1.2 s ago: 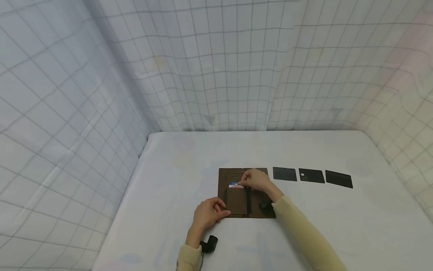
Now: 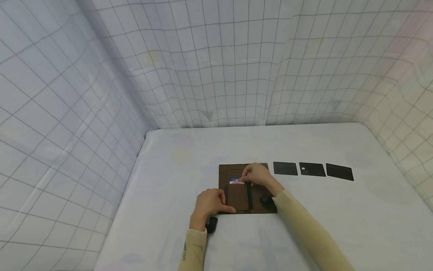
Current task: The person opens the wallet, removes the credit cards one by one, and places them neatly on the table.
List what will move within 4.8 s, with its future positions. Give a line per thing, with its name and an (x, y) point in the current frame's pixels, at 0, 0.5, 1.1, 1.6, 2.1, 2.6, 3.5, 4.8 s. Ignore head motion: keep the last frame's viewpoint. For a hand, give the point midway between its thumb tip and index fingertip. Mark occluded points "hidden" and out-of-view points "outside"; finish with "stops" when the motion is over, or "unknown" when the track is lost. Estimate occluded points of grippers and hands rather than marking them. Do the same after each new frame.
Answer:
blue VIP card: (235, 180) (235, 179) (235, 180) (235, 178) (235, 178) (236, 176) (237, 174) (239, 171)
right hand: (235, 179) (233, 180) (234, 179) (233, 178) (232, 176) (233, 173) (232, 169) (240, 163)

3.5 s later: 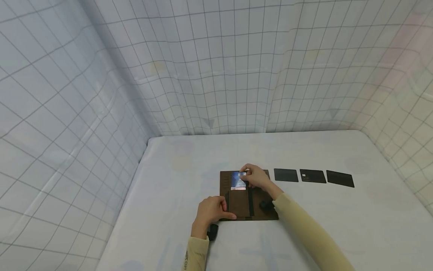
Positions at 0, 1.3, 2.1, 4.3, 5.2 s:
blue VIP card: (238, 180) (240, 177) (247, 176) (290, 191) (289, 192)
right hand: (233, 174) (241, 169) (251, 175) (295, 194) (294, 197)

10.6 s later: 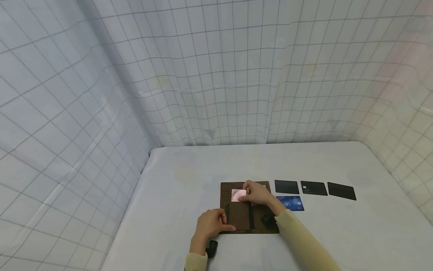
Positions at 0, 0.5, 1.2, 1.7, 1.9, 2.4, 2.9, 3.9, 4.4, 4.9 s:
white and pink card: (239, 196) (239, 195) (239, 194) (239, 194) (240, 194) (240, 193) (240, 192) (243, 192) (246, 192) (254, 190)
right hand: (234, 194) (236, 192) (236, 190) (235, 190) (235, 190) (236, 188) (237, 187) (244, 189) (247, 188) (256, 186)

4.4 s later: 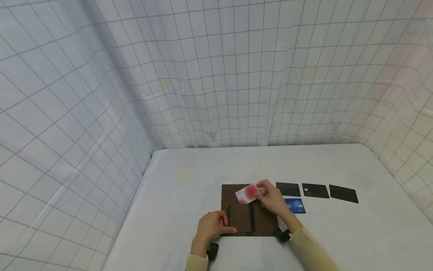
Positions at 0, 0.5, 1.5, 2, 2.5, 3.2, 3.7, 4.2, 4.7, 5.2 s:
white and pink card: (248, 194) (256, 192) (303, 191) (316, 199) (321, 204) stops
right hand: (249, 190) (258, 188) (306, 189) (320, 197) (326, 203) (325, 207) (326, 209) unknown

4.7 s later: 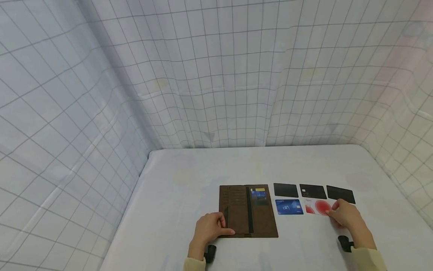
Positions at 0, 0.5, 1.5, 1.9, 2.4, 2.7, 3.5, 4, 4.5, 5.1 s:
left hand: (222, 230) (223, 230) (245, 225) stops
right hand: (324, 212) (324, 211) (265, 191) (257, 191) (255, 192) (255, 190) (254, 188) (255, 184) (252, 184) (254, 178)

